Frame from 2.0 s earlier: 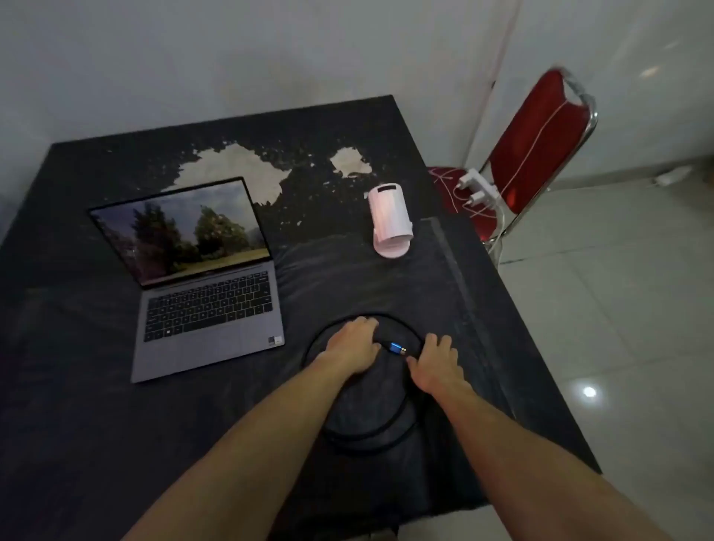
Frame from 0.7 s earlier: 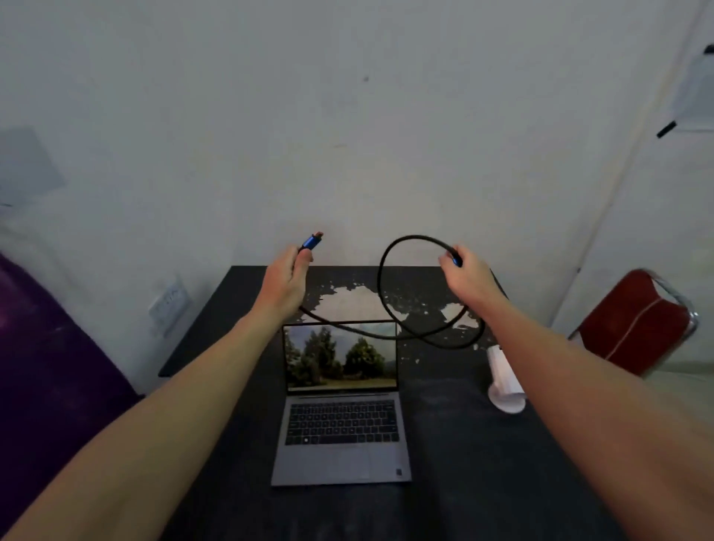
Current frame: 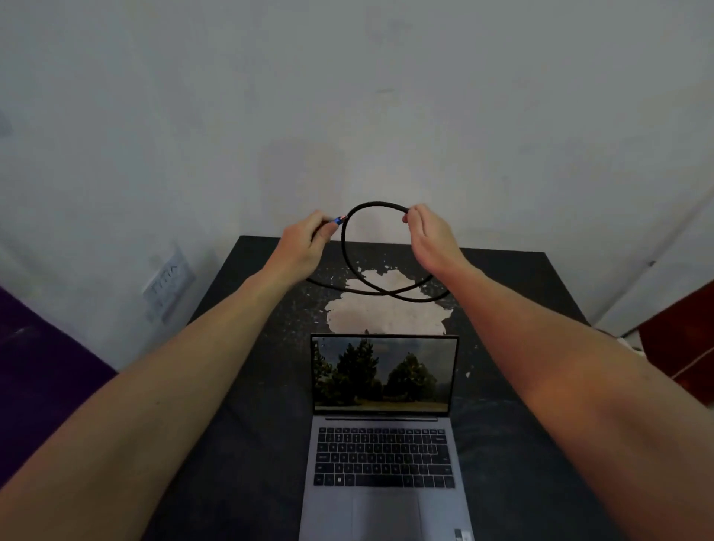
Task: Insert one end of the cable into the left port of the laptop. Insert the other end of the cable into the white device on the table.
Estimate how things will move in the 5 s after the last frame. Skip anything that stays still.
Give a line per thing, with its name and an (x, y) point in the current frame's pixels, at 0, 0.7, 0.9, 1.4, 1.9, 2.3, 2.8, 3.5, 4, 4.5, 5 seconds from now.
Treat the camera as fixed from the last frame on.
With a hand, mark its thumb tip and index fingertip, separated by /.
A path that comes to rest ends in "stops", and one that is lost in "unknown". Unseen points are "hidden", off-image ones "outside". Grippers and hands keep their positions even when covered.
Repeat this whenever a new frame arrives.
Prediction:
black cable with blue connectors: (382, 292) (338, 323) (314, 331) (283, 356) (285, 362) (287, 363) (286, 363) (287, 363) (283, 363) (315, 333) (335, 299)
left hand: (334, 223)/(336, 233) (299, 319)/(301, 314) (278, 345)/(279, 339) (286, 431)/(284, 423) (294, 443)/(292, 435) (297, 444)/(297, 432) (299, 443)/(300, 431) (302, 442)/(304, 431) (302, 423)/(303, 410) (293, 348)/(289, 345) (300, 315)/(301, 314)
right hand: (413, 213)/(404, 228) (362, 315)/(360, 319) (361, 312)/(357, 316) (375, 395)/(366, 385) (434, 452)/(448, 431) (437, 449)/(456, 433) (437, 449)/(455, 432) (438, 449)/(454, 431) (428, 402)/(433, 388) (349, 305)/(349, 304) (376, 296)/(378, 282)

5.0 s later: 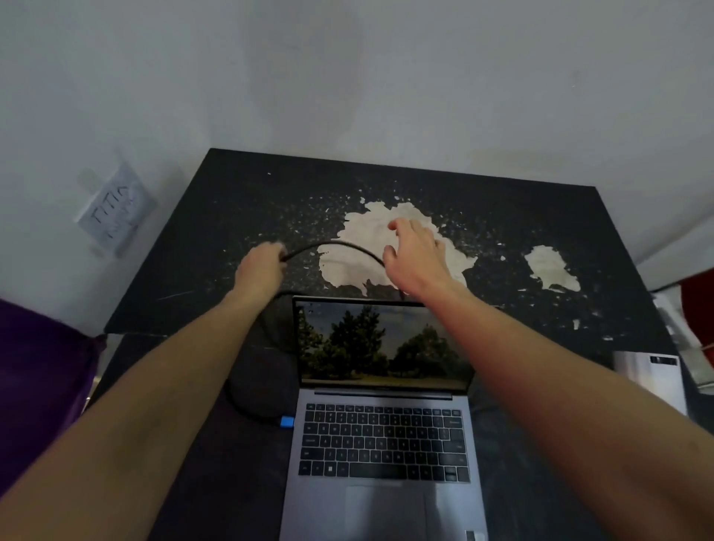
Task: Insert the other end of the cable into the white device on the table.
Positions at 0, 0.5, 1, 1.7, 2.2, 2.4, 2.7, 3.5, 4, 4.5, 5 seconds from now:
black cable with blue connectors: (329, 242) (442, 136) (564, 182) (595, 336) (598, 392) (596, 393) (611, 427) (636, 412) (596, 387) (582, 390) (581, 387)
left hand: (281, 264)/(283, 261) (398, 136)/(402, 128) (483, 163)/(466, 189) (600, 354)/(595, 367) (589, 442)/(576, 420) (572, 439)/(582, 432) (586, 482)/(604, 474) (615, 437)/(628, 434) (617, 433)/(589, 400) (688, 394)/(627, 373) (687, 384)/(623, 373)
right hand: (388, 245)/(391, 224) (495, 196)/(483, 216) (679, 257)/(678, 298) (594, 480)/(595, 504) outside/(561, 539) (647, 532)/(633, 502) outside outside outside (704, 467)/(681, 470) (686, 460)/(683, 466)

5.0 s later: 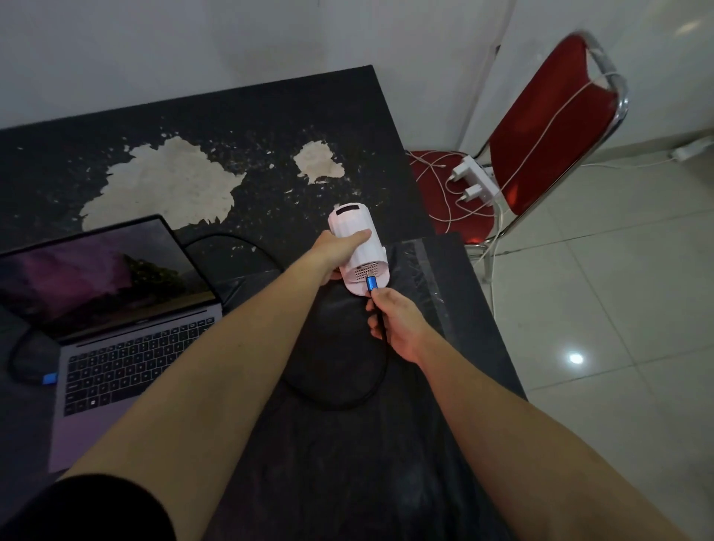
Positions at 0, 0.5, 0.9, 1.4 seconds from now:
left hand: (369, 231)/(346, 239) (370, 233)/(339, 238) (368, 235)/(333, 232) (370, 248)/(338, 240)

